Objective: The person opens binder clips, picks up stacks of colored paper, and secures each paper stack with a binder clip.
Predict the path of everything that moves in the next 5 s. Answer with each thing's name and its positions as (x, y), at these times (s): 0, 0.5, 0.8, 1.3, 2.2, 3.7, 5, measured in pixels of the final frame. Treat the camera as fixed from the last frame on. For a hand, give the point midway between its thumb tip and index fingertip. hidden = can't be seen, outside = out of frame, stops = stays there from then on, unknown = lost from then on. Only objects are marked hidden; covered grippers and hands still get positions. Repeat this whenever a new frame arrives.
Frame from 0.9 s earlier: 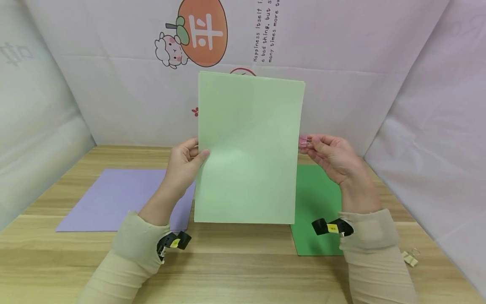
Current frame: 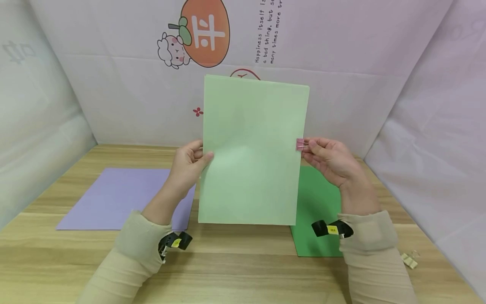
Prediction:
light green paper stack: (251, 152) (248, 155) (247, 158) (242, 169) (241, 191) (239, 207) (237, 208)
pink binder clip: (301, 144) (297, 145) (294, 147) (287, 158) (281, 175) (272, 190) (272, 191)
left hand: (219, 148) (216, 149) (216, 154) (212, 162) (214, 179) (215, 191) (199, 183)
right hand: (309, 142) (306, 145) (303, 147) (295, 159) (290, 176) (281, 193) (293, 184)

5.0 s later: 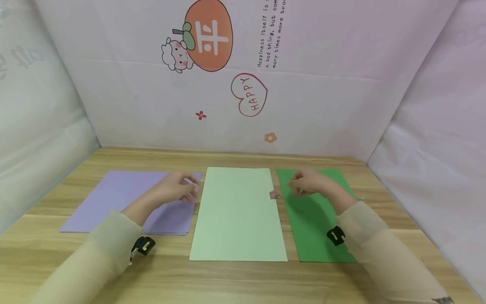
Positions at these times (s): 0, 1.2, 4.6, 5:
yellow binder clip: (413, 265) (413, 265) (399, 240) (389, 229)
left hand: (202, 186) (192, 205) (191, 208) (187, 201)
right hand: (295, 187) (346, 184) (411, 237) (396, 220)

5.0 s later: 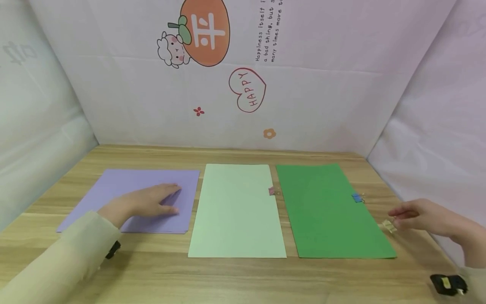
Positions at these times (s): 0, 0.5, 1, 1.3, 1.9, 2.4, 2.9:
purple paper stack: (131, 197) (131, 197) (131, 197) (131, 197) (131, 197) (140, 206) (140, 206)
yellow binder clip: (389, 226) (385, 218) (376, 210) (367, 204) (351, 195) (331, 182) (320, 177)
left hand: (185, 198) (170, 183) (161, 176) (157, 175) (153, 176) (151, 181) (148, 183)
right hand: (397, 217) (392, 211) (383, 204) (374, 200) (357, 190) (339, 179) (328, 175)

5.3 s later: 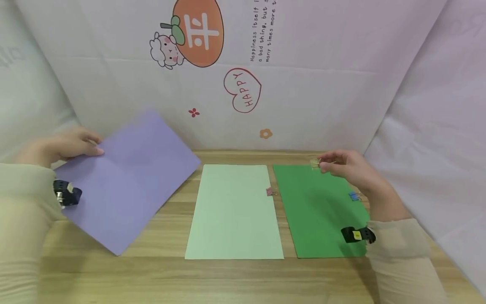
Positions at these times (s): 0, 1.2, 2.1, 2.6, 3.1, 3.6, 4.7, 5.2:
purple paper stack: hidden (150, 136) (202, 125) (215, 128) (220, 130) (222, 132) (226, 132) (220, 131)
yellow binder clip: (315, 164) (310, 147) (293, 134) (275, 137) (275, 140) (275, 141) (272, 140) (266, 136)
right hand: (324, 161) (319, 146) (301, 133) (285, 136) (285, 139) (284, 140) (281, 139) (276, 135)

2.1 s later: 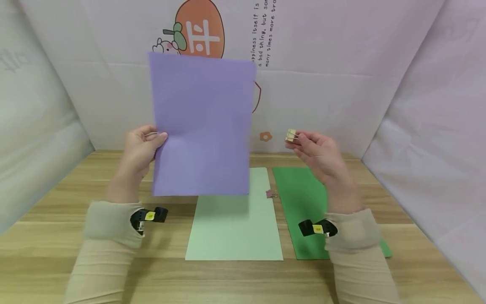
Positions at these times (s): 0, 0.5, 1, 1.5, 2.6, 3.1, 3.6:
purple paper stack: (203, 127) (215, 131) (221, 132) (223, 134) (226, 135) (220, 133) (201, 139)
yellow binder clip: (292, 136) (274, 139) (275, 142) (274, 143) (271, 143) (265, 139) (245, 140)
left hand: (172, 133) (183, 135) (187, 136) (189, 137) (191, 139) (186, 138) (169, 144)
right hand: (299, 135) (283, 138) (284, 141) (283, 142) (280, 141) (275, 138) (256, 139)

